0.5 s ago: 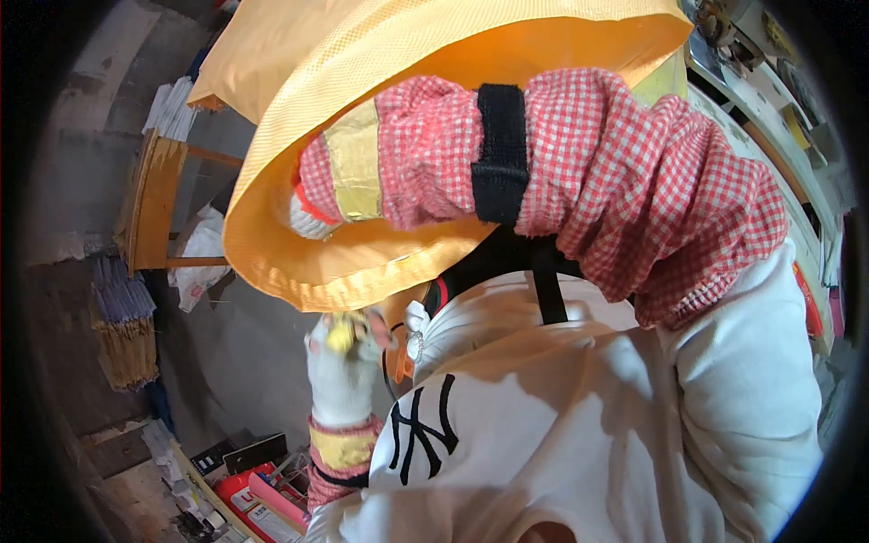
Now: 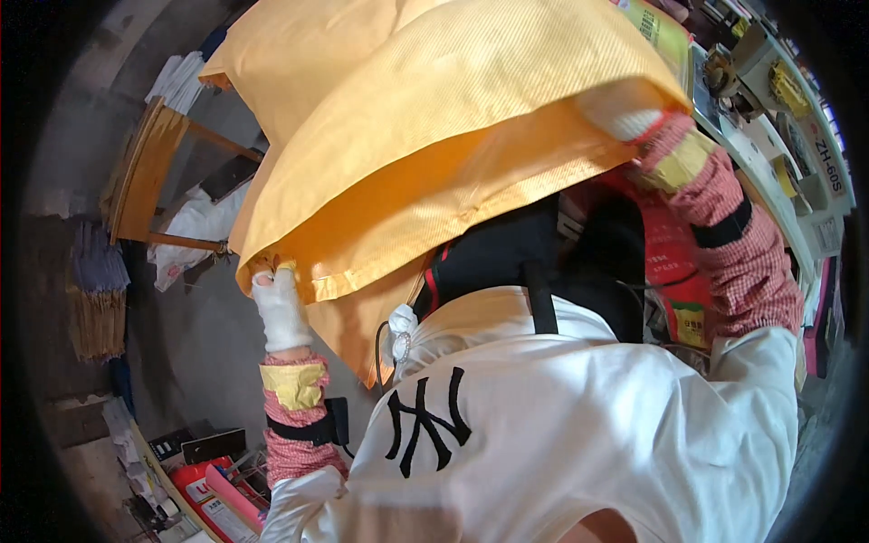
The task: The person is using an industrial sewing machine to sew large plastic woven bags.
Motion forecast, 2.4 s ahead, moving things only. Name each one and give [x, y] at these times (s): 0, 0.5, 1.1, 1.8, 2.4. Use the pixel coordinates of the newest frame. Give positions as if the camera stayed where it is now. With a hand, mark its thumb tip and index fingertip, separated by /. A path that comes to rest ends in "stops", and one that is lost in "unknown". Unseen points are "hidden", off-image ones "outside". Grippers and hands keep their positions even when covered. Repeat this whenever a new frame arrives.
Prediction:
large yellow woven plastic bag: [441, 88] [468, 64] outside [438, 49] [429, 48]
left hand: [287, 264]/[290, 261] [316, 181]/[317, 165] [259, 35]/[261, 27] [284, 243]/[302, 235] [286, 186]/[305, 187]
right hand: [567, 126]/[564, 116] [581, 111]/[577, 101] [596, 6]/outside [642, 125]/[639, 104] [691, 62]/[661, 56]

